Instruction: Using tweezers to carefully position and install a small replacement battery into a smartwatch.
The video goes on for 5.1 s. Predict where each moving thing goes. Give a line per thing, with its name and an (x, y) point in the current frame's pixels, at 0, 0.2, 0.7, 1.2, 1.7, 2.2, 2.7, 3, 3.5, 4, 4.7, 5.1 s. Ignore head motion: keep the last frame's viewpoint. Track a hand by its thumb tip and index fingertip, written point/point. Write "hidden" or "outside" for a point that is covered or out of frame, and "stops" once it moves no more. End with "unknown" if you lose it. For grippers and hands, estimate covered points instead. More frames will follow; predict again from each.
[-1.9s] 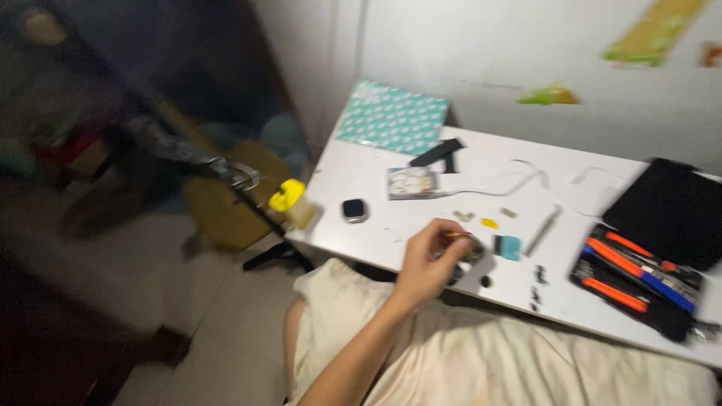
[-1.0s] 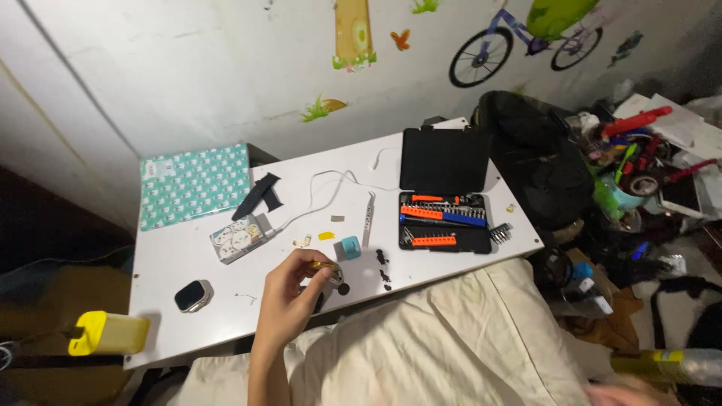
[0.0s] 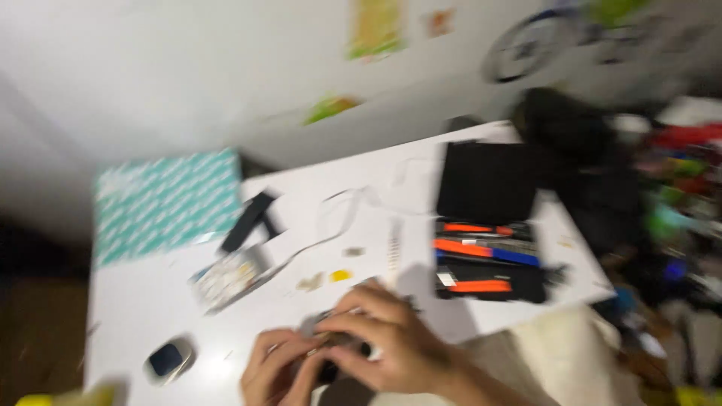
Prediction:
small yellow-edged battery: (322, 342) (319, 336) (319, 345) (322, 350) (323, 346) (320, 351) (318, 348) (319, 347) (328, 353) (334, 362) (343, 358) (335, 355)
open silver smartwatch casing: (334, 321) (328, 317) (329, 315) (324, 316) (321, 312) (320, 313) (322, 315) (325, 314) (331, 323) (331, 330) (345, 328) (341, 332)
left hand: (325, 351)/(319, 344) (323, 346)/(316, 344) (316, 355)/(317, 367) (323, 357)/(323, 371) (325, 352)/(330, 355) (319, 351)/(309, 334) (320, 350)/(301, 334) (318, 355)/(299, 333) (325, 359)/(298, 338) (319, 365)/(313, 349) (333, 369)/(322, 349) (336, 361)/(333, 355)
right hand: (327, 347)/(318, 326) (332, 338)/(321, 322) (336, 337)/(334, 328) (332, 346)/(335, 328) (331, 344)/(336, 330) (331, 354)/(337, 334) (329, 347)/(336, 331) (335, 355)/(332, 314) (331, 344)/(339, 329) (341, 348)/(344, 345) (366, 340)/(353, 342) (349, 345)/(346, 347)

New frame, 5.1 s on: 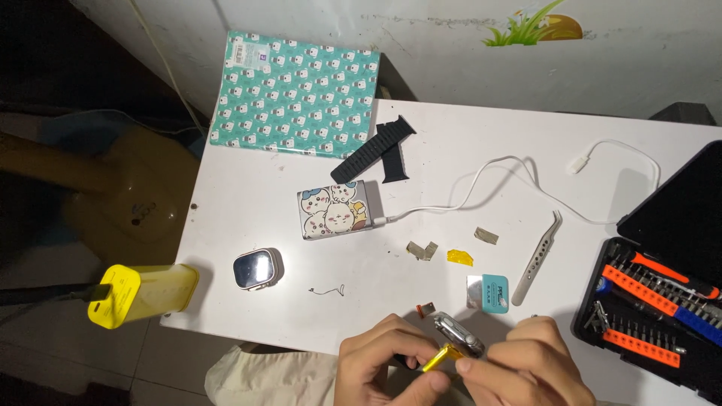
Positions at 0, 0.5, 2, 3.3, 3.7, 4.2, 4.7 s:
small yellow-edged battery: (442, 358) (434, 360) (444, 366) (441, 356) (457, 360) (466, 364) (472, 370)
open silver smartwatch casing: (458, 335) (448, 345) (453, 353) (455, 350) (447, 323) (449, 324) (456, 331)
left hand: (449, 372)/(441, 357) (439, 365)/(436, 353) (441, 378)/(438, 367) (439, 364)/(439, 365) (469, 376)/(454, 363) (462, 374)/(461, 363) (471, 373)/(465, 366)
right hand: (457, 349)/(459, 354) (456, 360)/(454, 340) (461, 368)/(474, 359) (456, 361)/(489, 334) (468, 339)/(471, 337) (478, 343)/(479, 350) (485, 343)/(488, 358)

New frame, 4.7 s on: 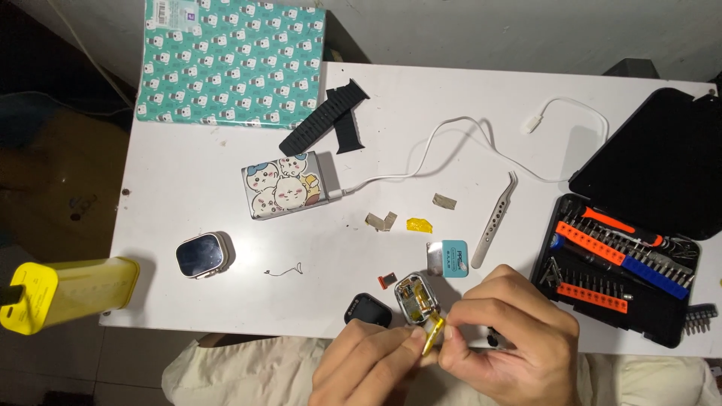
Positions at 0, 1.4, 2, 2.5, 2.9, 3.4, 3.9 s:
small yellow-edged battery: (433, 335) (434, 319) (400, 296) (363, 280) (370, 311) (381, 359) (410, 373)
open silver smartwatch casing: (416, 298) (413, 290) (410, 302) (364, 309) (358, 348) hidden hidden
left hand: (433, 338)/(426, 332) (424, 338)/(424, 324) (393, 306)/(392, 302) (351, 280)/(355, 264) (350, 293)/(352, 259) (332, 401)/(359, 343) (407, 402)/(420, 393)
right hand: (445, 308)/(448, 321) (448, 305)/(447, 316) (425, 301)/(419, 277) (377, 303)/(382, 281) (382, 315)/(375, 275) (425, 373)/(420, 339) (422, 384)/(425, 380)

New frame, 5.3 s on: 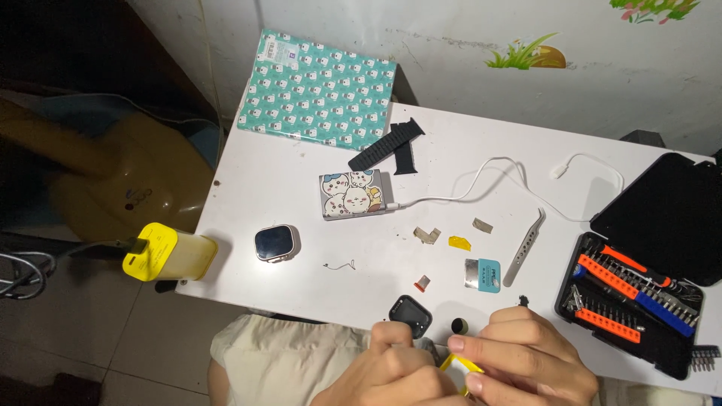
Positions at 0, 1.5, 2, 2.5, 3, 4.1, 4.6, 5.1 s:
small yellow-edged battery: (460, 371) (480, 387) (478, 389) (475, 389) (480, 403) (481, 400) (472, 365) (466, 402)
open silver smartwatch casing: hidden (443, 371) (443, 375) (442, 379) (442, 383) (451, 383) hidden hidden
left hand: (436, 370)/(467, 389) (445, 382)/outside (463, 386)/outside (440, 386)/outside (461, 393)/outside outside (452, 375)/(458, 376) (448, 387)/(458, 400)
right hand: (463, 366)/(462, 337) (482, 380)/(476, 366) (484, 391)/(487, 390) (484, 396)/(485, 394) (493, 391)/(486, 363) (489, 381)/(490, 404) (490, 380)/(482, 366) (483, 385)/outside

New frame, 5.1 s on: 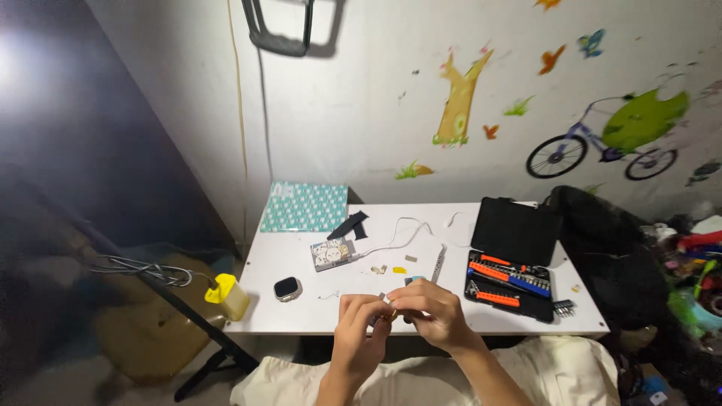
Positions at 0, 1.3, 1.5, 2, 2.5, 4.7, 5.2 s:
small yellow-edged battery: (394, 312) (387, 295) (388, 296) (389, 299) (384, 268) (422, 268) (425, 259)
open silver smartwatch casing: hidden hidden hidden hidden (390, 299) (413, 294) (414, 299)
left hand: (386, 312)/(390, 313) (356, 306)/(360, 299) (356, 333)/(374, 325) (395, 309)/(394, 295) (378, 274)/(382, 270) unknown
right hand: (401, 303)/(395, 306) (375, 319)/(359, 282) (379, 304)/(368, 294) (393, 298)/(383, 289) (385, 267)/(374, 256) (423, 265)/(418, 257) (435, 257)/(419, 249)

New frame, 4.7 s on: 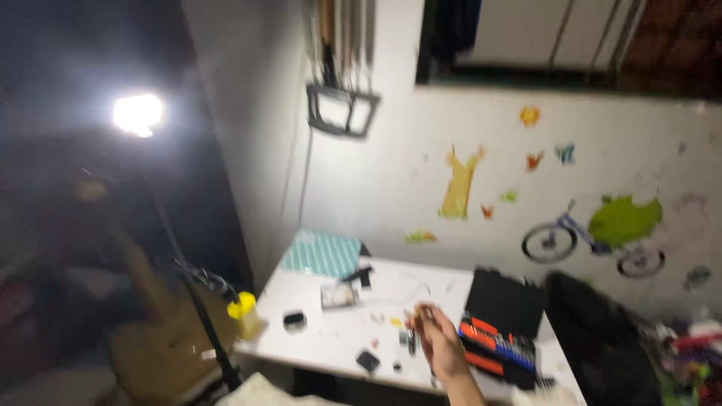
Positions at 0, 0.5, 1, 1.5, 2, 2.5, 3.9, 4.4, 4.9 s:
small yellow-edged battery: (422, 316) (425, 306) (410, 317) (396, 313) (395, 331) (391, 331) (400, 333) (396, 335) (403, 329)
open silver smartwatch casing: (411, 339) (410, 341) (410, 342) (404, 342) (399, 342) (395, 339) (405, 343) stops
right hand: (423, 313)/(419, 306) (433, 304)/(420, 297) (414, 311)/(405, 311) (384, 326)/(385, 320) (400, 334)/(393, 345) (398, 334)/(392, 344) (404, 331)/(401, 340) (400, 331)/(397, 344) (408, 327)/(404, 333)

